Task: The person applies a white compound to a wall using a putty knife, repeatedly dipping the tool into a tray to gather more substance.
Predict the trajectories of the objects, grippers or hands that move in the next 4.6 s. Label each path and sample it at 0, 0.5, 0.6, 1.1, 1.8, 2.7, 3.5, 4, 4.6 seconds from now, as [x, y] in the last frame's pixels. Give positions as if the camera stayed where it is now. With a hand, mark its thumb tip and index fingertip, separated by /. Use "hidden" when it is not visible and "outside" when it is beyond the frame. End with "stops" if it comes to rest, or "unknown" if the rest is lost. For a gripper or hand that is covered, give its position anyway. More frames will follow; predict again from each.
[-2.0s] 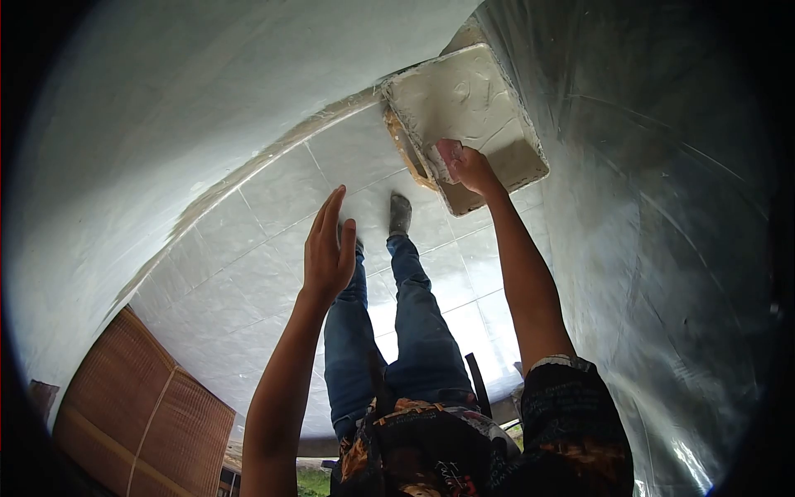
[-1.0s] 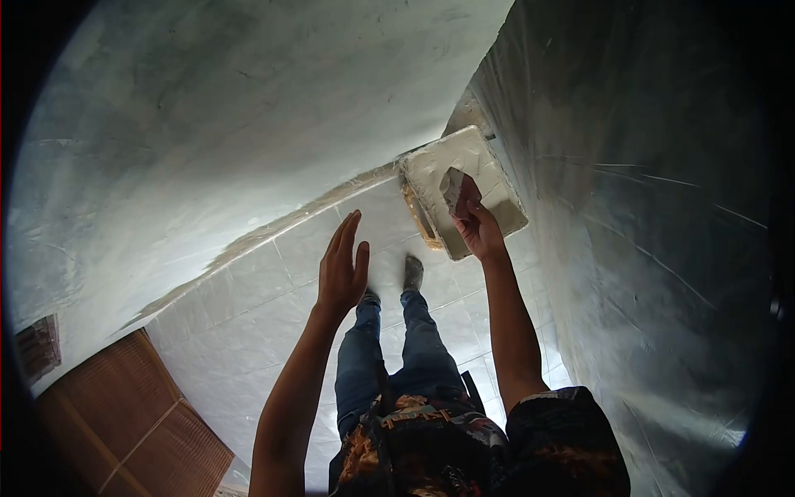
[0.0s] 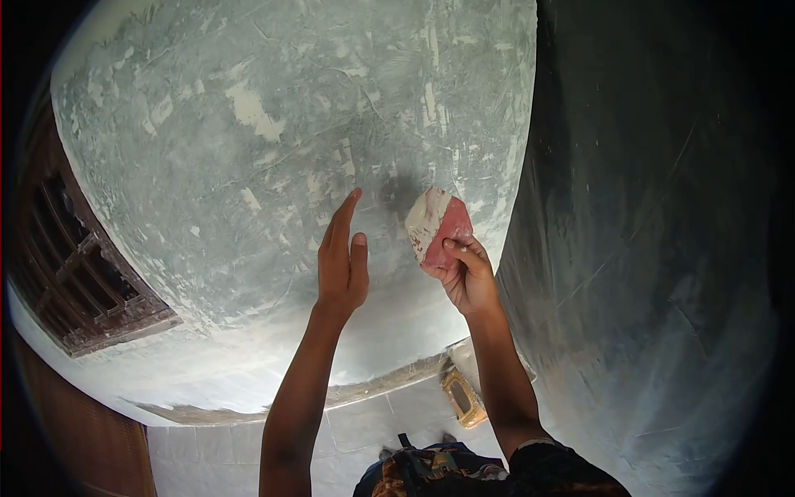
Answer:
red plastic putty knife: [439, 230] [352, 167] [340, 153] outside outside hidden hidden outside outside
left hand: [362, 234]/[357, 195] [260, 176]/[261, 132] [252, 165]/[254, 122] [204, 24]/outside [180, 16]/outside [176, 16]/outside stops
right hand: [451, 245]/[442, 230] [367, 180]/[355, 165] [356, 164]/[345, 149] outside outside unknown

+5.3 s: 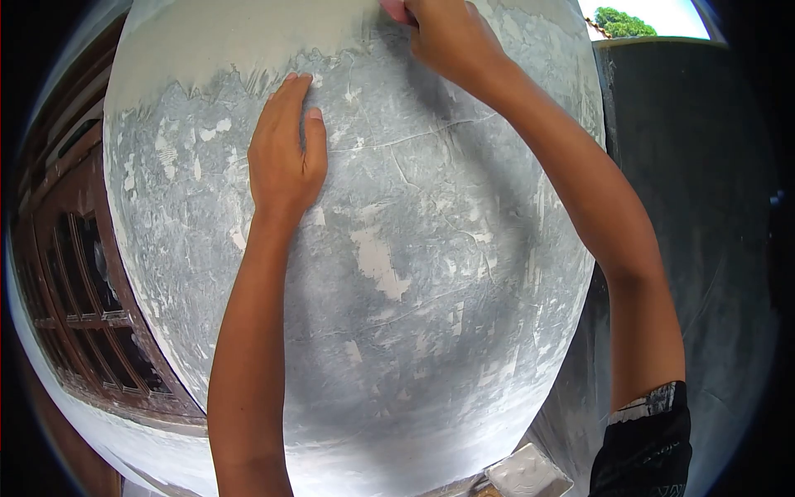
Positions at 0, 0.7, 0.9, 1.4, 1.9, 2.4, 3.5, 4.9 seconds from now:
red plastic putty knife: [395, 9] [387, 50] [383, 41] [375, 18] outside hidden hidden [410, 5]
right hand: [421, 32]/[416, 23] [402, 66]/[392, 66] [401, 7]/[402, 9] outside outside/[380, 3] outside outside [419, 11]/[417, 13]

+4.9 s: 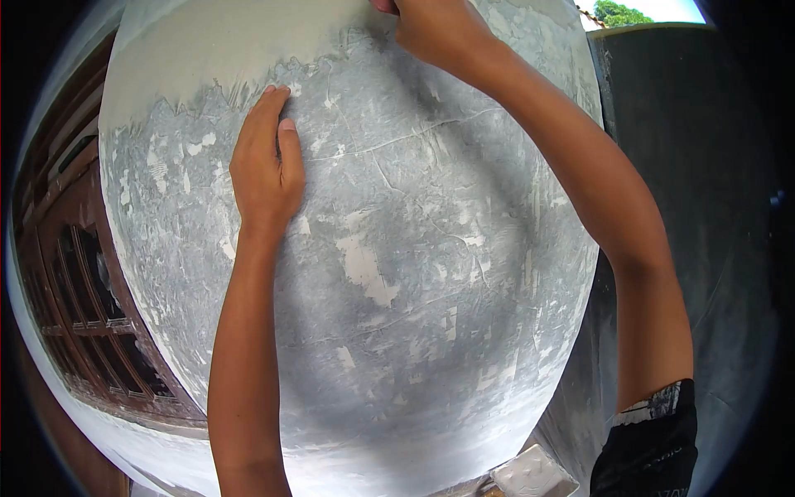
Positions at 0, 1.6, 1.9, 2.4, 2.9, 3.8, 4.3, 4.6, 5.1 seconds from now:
red plastic putty knife: [384, 5] [403, 31] [399, 25] [391, 16] [382, 5] [356, 21] [371, 0] [346, 52] [355, 26]
right hand: [394, 10]/[392, 12] [425, 53]/[418, 47] outside/[417, 4] outside [384, 5]/[390, 13] [390, 42]/[379, 34] outside/[376, 3] [367, 65]/[363, 62] [370, 44]/[368, 44]

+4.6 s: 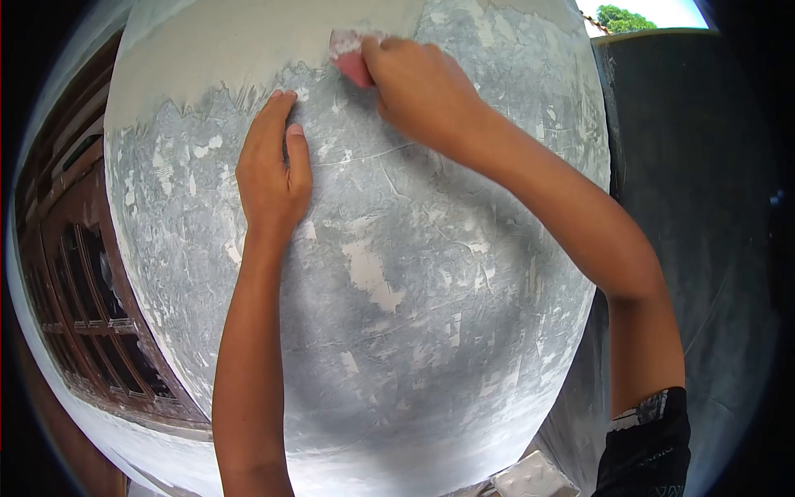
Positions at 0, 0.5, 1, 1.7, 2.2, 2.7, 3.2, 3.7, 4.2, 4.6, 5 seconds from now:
red plastic putty knife: [354, 57] [364, 32] [370, 20] [405, 24] [396, 57] [395, 77] [502, 315] [535, 420] [533, 472] outside outside
right hand: [375, 71]/[371, 67] [379, 50]/[376, 50] [386, 36]/[384, 36] [427, 37]/[422, 34] [421, 76]/[413, 68] [421, 97]/[415, 96] [507, 323]/[503, 336] [539, 420]/[534, 427] [532, 475]/[530, 478] outside outside

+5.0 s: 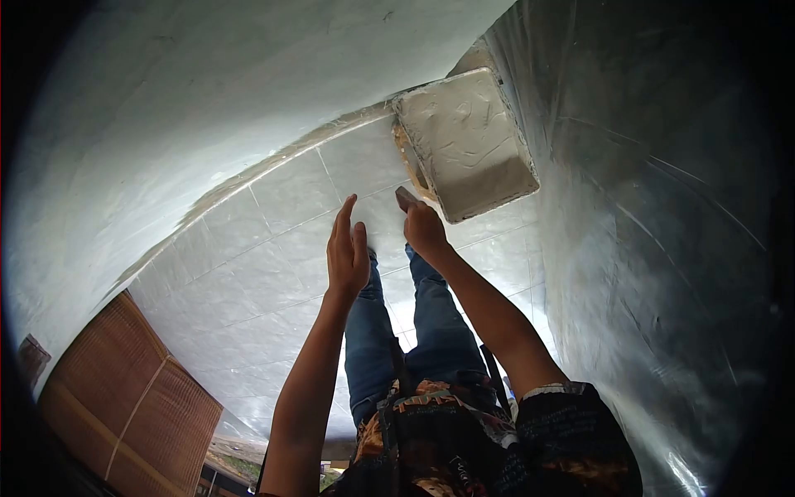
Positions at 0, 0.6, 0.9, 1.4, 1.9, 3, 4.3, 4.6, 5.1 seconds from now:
red plastic putty knife: [406, 200] [433, 209] [418, 219] [438, 179] [430, 157] [446, 157] hidden hidden hidden
left hand: [358, 224]/[351, 197] [376, 226]/[374, 201] unknown
right hand: [407, 215]/[411, 214] [427, 207]/[424, 212] [419, 233]/[425, 234] [446, 185]/[449, 184] [437, 164]/[441, 160] [449, 158]/[446, 145] unknown

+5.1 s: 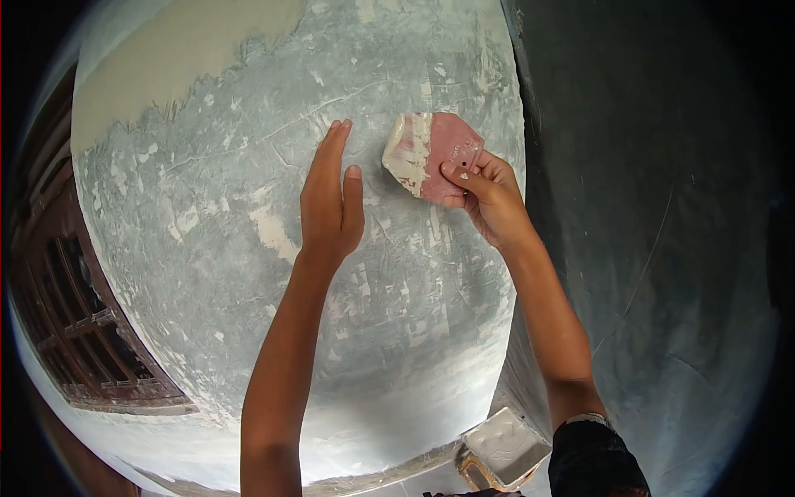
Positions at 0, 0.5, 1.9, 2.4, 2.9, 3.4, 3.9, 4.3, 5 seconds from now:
red plastic putty knife: [432, 157] [393, 4] [301, 13] [304, 21] [329, 41] [322, 62] [312, 63] [296, 54] [302, 0]
left hand: [352, 165]/[348, 126] [291, 69]/[283, 44] [258, 75]/[249, 51] stops
right hand: [447, 162]/[437, 154] [396, 13]/[393, 8] [316, 26]/[317, 24] [320, 34]/[314, 31] [347, 49]/[342, 49] [343, 57]/[337, 58] [333, 63]/[330, 60] [312, 52]/[303, 52] [306, 3]/[309, 5]

